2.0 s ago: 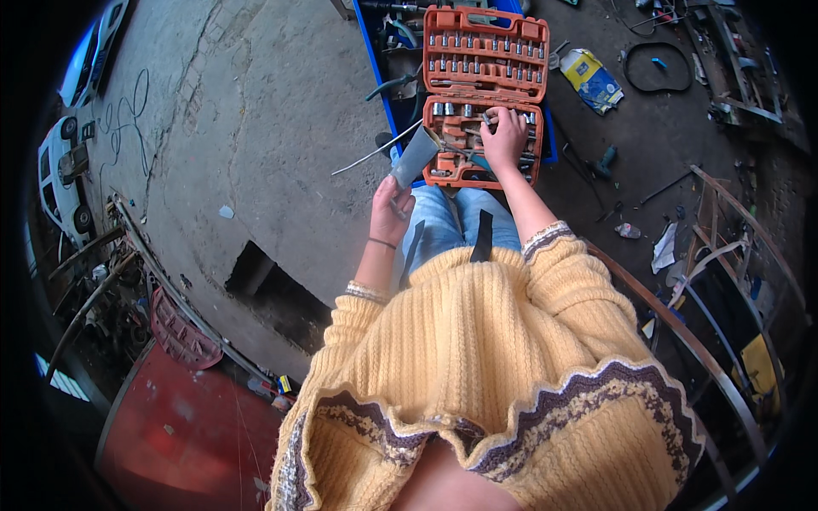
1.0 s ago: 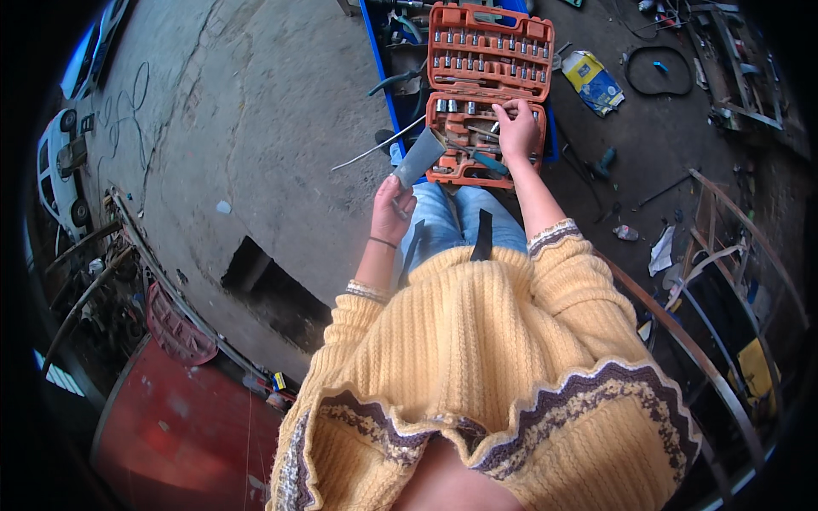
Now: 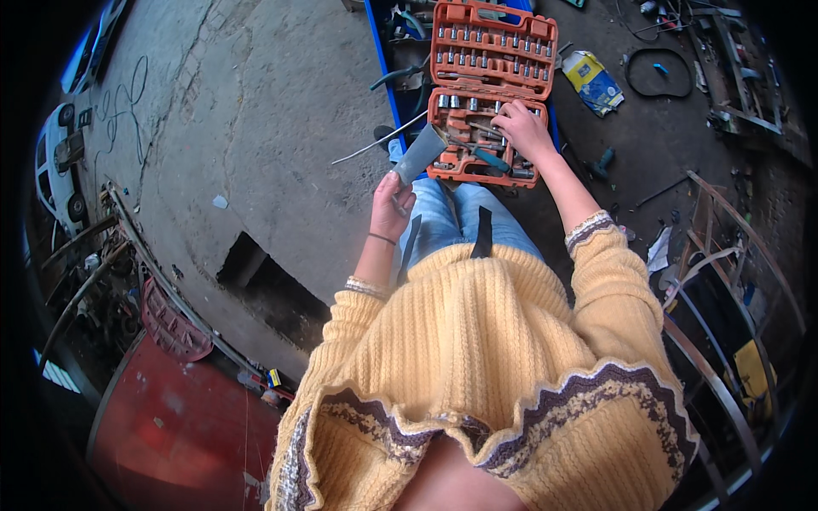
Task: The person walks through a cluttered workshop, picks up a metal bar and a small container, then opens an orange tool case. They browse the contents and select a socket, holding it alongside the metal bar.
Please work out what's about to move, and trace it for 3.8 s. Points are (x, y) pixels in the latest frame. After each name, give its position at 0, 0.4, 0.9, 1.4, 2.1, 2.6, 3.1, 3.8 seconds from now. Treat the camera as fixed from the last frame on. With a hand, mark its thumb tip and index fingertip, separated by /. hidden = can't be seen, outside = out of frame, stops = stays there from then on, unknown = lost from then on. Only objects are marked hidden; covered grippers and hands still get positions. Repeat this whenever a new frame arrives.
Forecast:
right hand: (504, 129)/(498, 124) (498, 117)/(497, 111) (514, 116)/(503, 108) (517, 118)/(507, 110) (508, 106)/(508, 105) (493, 104)/(494, 102) (495, 105)/(495, 101) (506, 135)/(509, 133)

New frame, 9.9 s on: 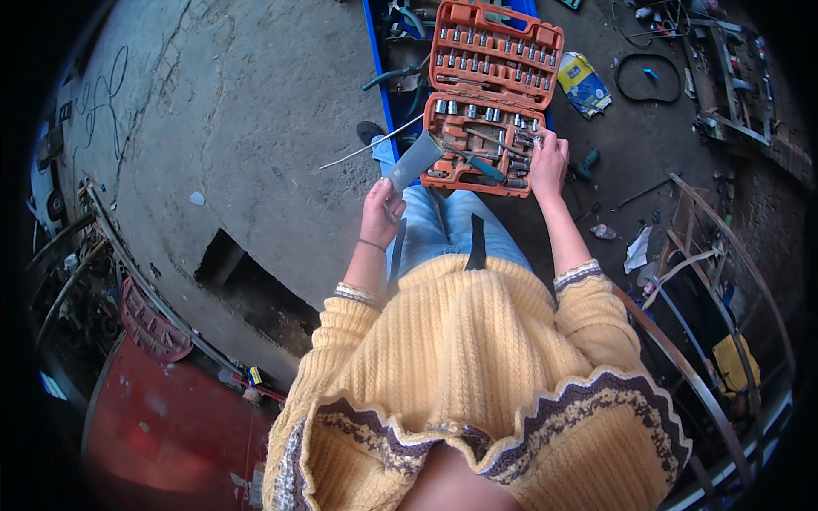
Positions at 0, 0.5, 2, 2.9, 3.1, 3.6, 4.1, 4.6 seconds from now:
medium chrome socket: (539, 139) (543, 138) (539, 118) (530, 122) stops
right hand: (535, 143)/(538, 132) (538, 137)/(540, 130) (536, 120)/(544, 122) (528, 126)/(526, 133) (538, 134)/(530, 136) (532, 134)/(526, 139) (522, 126)/(528, 131) (510, 133)/(517, 127)

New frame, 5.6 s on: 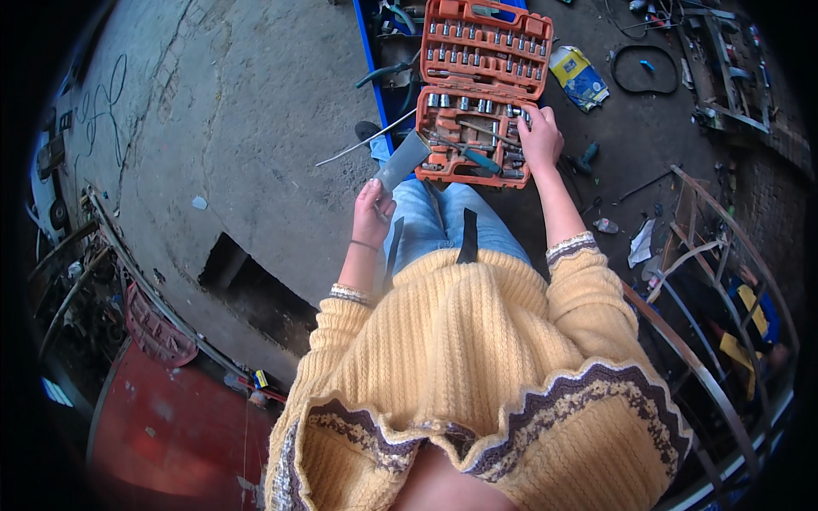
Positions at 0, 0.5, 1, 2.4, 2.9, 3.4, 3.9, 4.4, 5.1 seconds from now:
right hand: (522, 118)/(526, 111) (519, 117)/(525, 114) (523, 130)/(532, 130) (529, 114)/(534, 116) (521, 117)/(531, 124) (534, 117)/(539, 125) (510, 119)/(532, 125) (521, 133)/(523, 132) (509, 146)/(508, 143)

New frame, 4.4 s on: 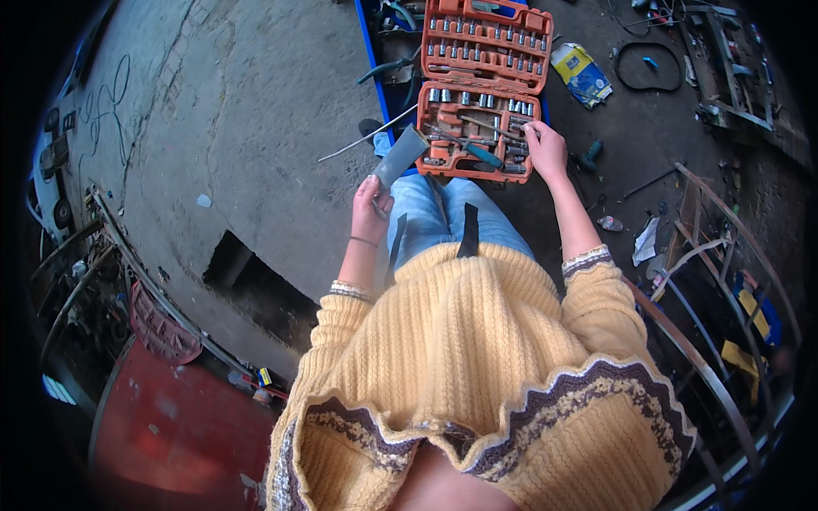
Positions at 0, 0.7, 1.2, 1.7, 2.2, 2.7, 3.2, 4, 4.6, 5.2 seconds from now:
flat gray metal bar: (401, 156) (394, 152) (373, 157) (347, 174) (354, 167) (369, 163) (374, 161) (402, 119) (389, 130) (391, 128)
long thin metal wrench: (488, 126) (487, 123) (405, 90) (408, 10) hidden hidden hidden hidden hidden hidden
chrome T-handle socket tool: hidden hidden hidden hidden (521, 127) (515, 142) (508, 131) (405, 206) (394, 213) (394, 210)
left hand: (374, 178)/(374, 188) (371, 175)/(374, 187) (355, 181)/(358, 194) (331, 196)/(337, 205) (335, 192)/(341, 201) (347, 184)/(353, 196) (352, 183)/(359, 196) (378, 149)/(389, 168) (366, 159)/(377, 177) (368, 157)/(378, 174)
right hand: (523, 129)/(525, 127) (511, 141)/(510, 138) (408, 109)/(403, 120) (389, 18)/(382, 26) (515, 136)/(510, 135) (526, 150)/(526, 142) (513, 140)/(514, 135) (455, 197)/(456, 187) (516, 159)/(512, 155) (533, 127)/(530, 126)

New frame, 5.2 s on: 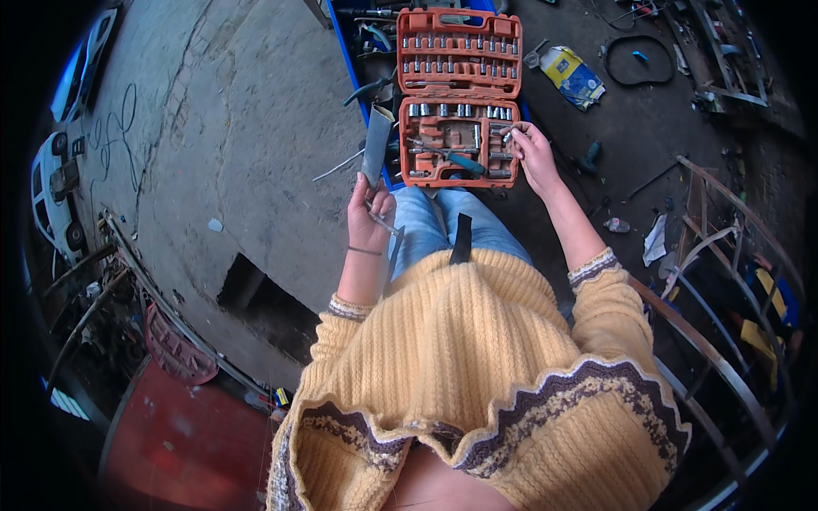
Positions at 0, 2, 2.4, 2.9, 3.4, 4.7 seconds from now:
flat gray metal bar: (376, 146) (381, 145) (382, 145) (384, 147) (378, 149) (420, 127)
small chrome socket: (507, 138) (511, 132) (512, 132) (520, 112) (518, 75) hidden
left hand: (356, 174)/(366, 190) (359, 175)/(371, 190) (358, 175)/(370, 189) (360, 175)/(370, 192) (358, 179)/(366, 193) (396, 157)/(411, 163)
right hand: (514, 131)/(511, 131) (528, 121)/(516, 127) (529, 121)/(517, 126) (523, 99)/(516, 104) (508, 70)/(514, 68) (398, 190)/(407, 181)

